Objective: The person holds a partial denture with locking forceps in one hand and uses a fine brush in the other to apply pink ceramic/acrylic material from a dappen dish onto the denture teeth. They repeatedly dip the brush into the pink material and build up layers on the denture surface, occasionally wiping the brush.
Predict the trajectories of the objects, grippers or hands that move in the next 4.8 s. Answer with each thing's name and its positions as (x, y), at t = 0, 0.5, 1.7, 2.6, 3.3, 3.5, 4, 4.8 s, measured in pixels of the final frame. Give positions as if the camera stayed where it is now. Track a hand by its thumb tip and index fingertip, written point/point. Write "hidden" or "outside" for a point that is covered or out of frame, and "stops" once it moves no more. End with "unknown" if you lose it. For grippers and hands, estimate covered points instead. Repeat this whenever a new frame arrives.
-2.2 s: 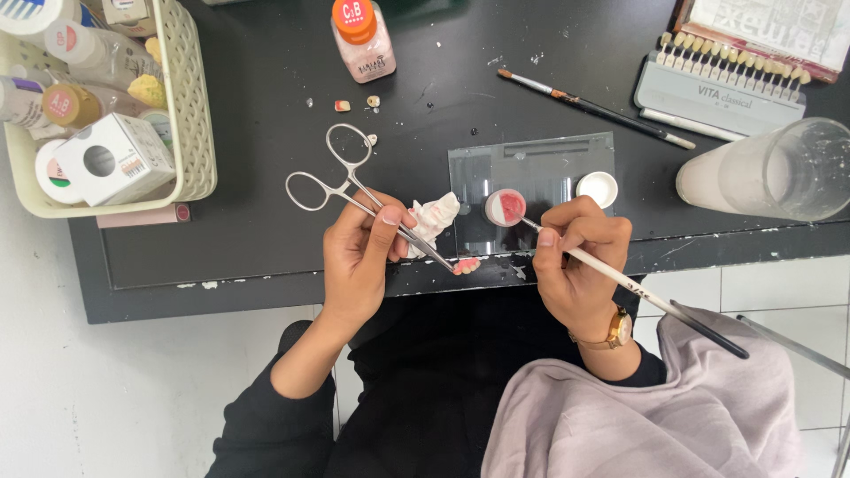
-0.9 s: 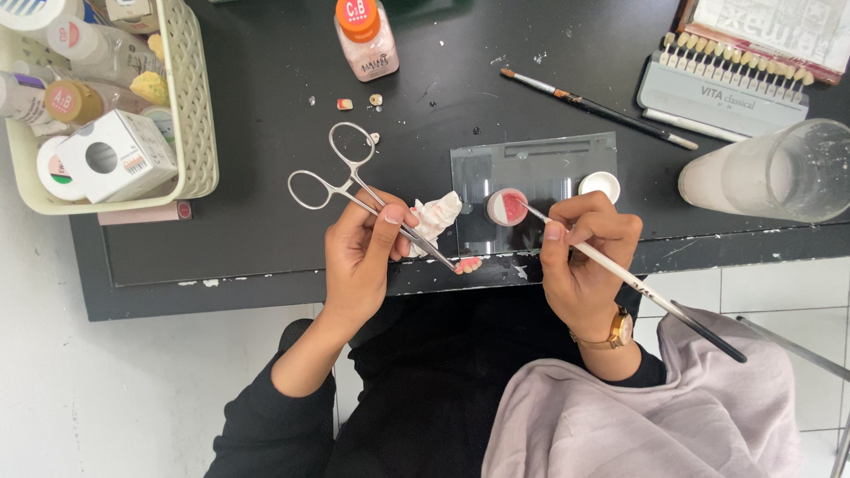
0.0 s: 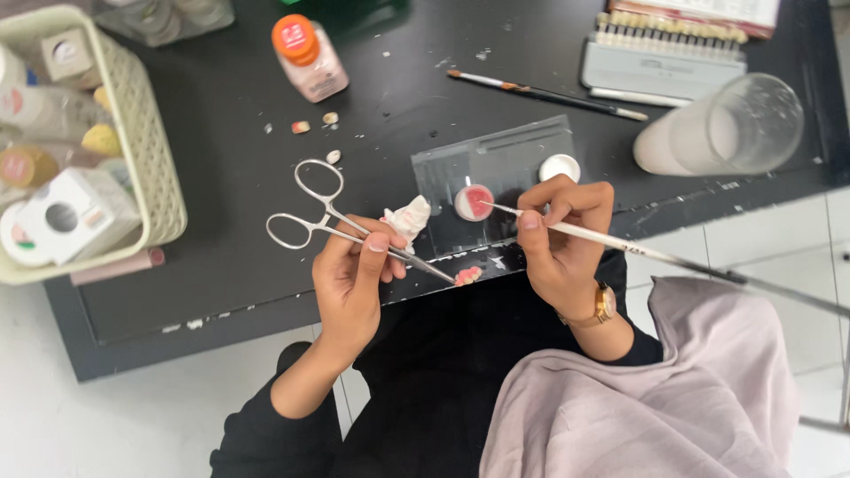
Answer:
steel locking forceps: (364, 239) (412, 255) (429, 236) (437, 278) (396, 245) (381, 230) (362, 232) (365, 247)
small pink partial denture: (467, 276) (495, 336) (509, 307) (523, 342) (499, 286) (485, 252) (467, 236) (468, 252)
white-handled fine brush: (615, 243) (747, 399) (724, 397) outside (711, 373) (687, 290) (628, 230) (634, 280)
left hand: (376, 236)/(392, 242) (418, 254)/(431, 264) (437, 240)/(453, 244) (441, 278)/(458, 279) (404, 244)/(421, 245) (389, 228)/(403, 227) (375, 228)/(388, 225) (377, 246)/(388, 244)
right hand: (527, 213)/(557, 210) (646, 336)/(690, 349) (656, 361)/(686, 367) (695, 450)/(736, 448) (625, 328)/(667, 329) (610, 264)/(643, 262) (554, 211)/(586, 204) (535, 251)/(570, 245)

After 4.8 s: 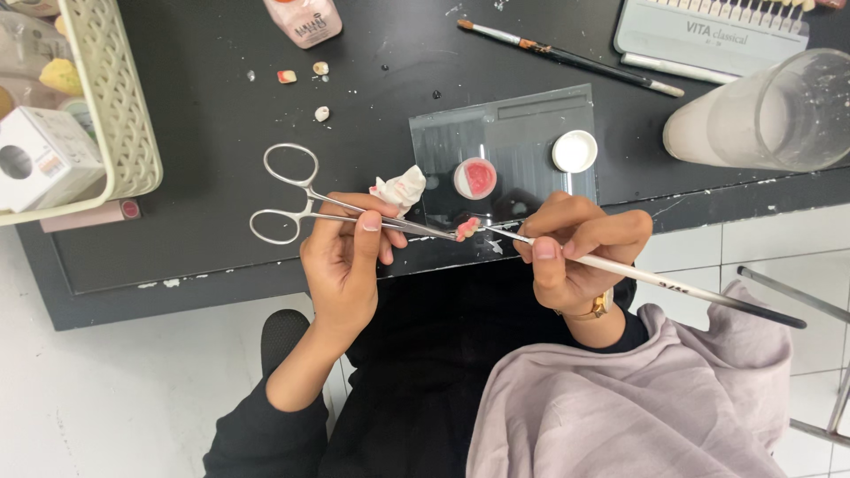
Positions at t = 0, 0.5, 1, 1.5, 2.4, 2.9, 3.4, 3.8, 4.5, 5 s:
white-handled fine brush: (640, 275) (652, 281) (656, 282) (647, 281) (638, 295) stops
right hand: (539, 234)/(577, 231) (542, 234)/(584, 239) (537, 236)/(581, 239) (542, 245)/(590, 244) (536, 235)/(563, 248) (540, 237)/(562, 260) stops

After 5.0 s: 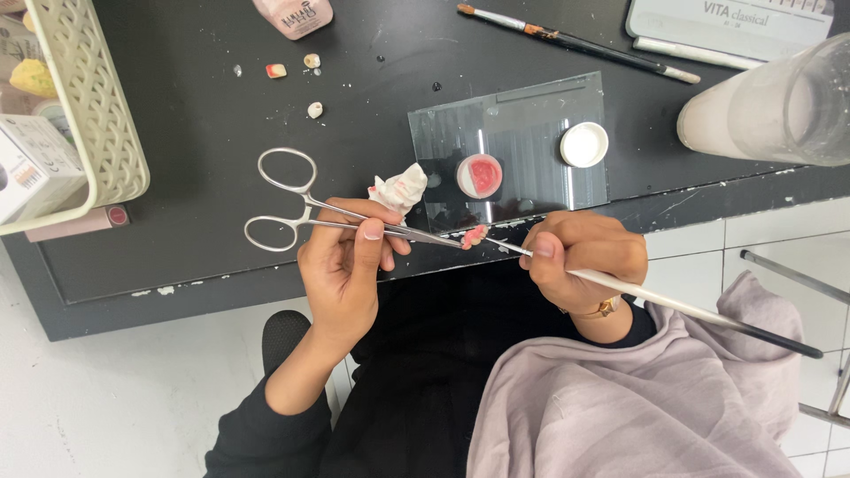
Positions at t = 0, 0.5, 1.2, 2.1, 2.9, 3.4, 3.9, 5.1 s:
right hand: (544, 229)/(568, 251) (545, 229)/(572, 259) (543, 226)/(573, 266) (550, 224)/(578, 267) (539, 228)/(570, 272) (538, 231)/(577, 268) (540, 229)/(577, 272) (538, 230)/(569, 267)

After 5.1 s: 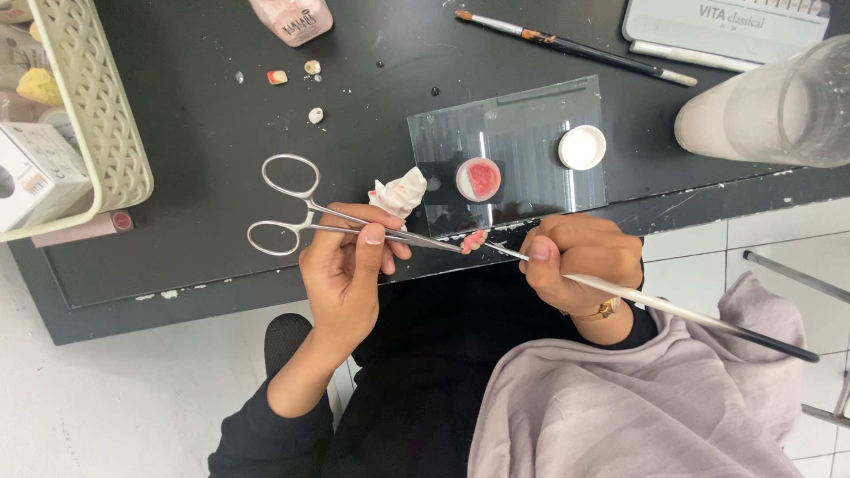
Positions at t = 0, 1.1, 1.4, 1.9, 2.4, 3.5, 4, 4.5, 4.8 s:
steel locking forceps: (361, 227) (365, 226) (369, 229) stops
white-handled fine brush: (645, 300) (645, 297) (650, 293) (648, 297) (643, 300) (687, 251) (610, 196) (688, 211) (683, 246)
left hand: (374, 227)/(388, 223) (376, 226)/(389, 223) (378, 230)/(393, 228) (382, 230)/(396, 228) stops
right hand: (537, 232)/(570, 269) (539, 231)/(574, 275) (554, 232)/(583, 257) (548, 237)/(589, 270) (537, 237)/(583, 270) (585, 224)/(562, 193) (509, 178)/(521, 180) (584, 196)/(563, 181) (628, 254)/(599, 220)

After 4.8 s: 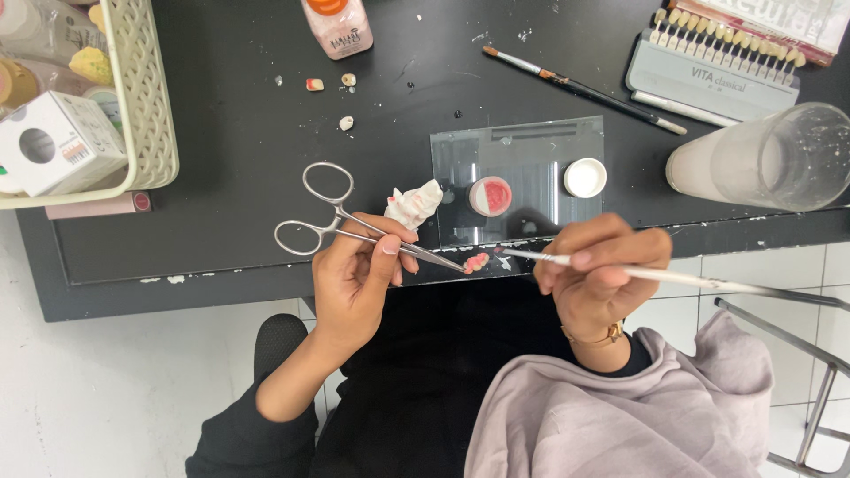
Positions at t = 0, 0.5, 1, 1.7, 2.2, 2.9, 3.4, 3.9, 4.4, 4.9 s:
white-handled fine brush: (668, 278) (631, 310) stops
right hand: (619, 280)/(592, 249) (571, 285)/(551, 278) (569, 280)/(551, 275) (566, 277)/(550, 273) (567, 279)/(548, 275) (568, 279)/(551, 275) (564, 278)/(548, 275) (567, 278)/(550, 273) stops

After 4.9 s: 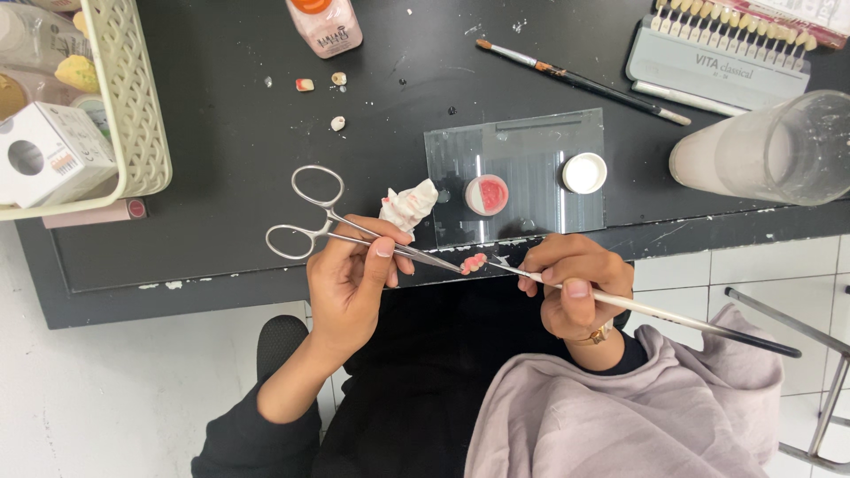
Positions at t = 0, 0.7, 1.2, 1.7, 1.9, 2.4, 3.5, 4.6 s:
white-handled fine brush: (639, 308) (633, 316) (633, 317) (641, 296) (653, 279) (631, 269) (654, 240) (648, 235)
right hand: (574, 273)/(555, 270) (565, 281)/(549, 278) (563, 281)/(546, 279) (609, 283)/(593, 255) (596, 260)/(586, 231) (549, 232)/(546, 214) (571, 220)/(554, 208) (567, 217)/(550, 207)

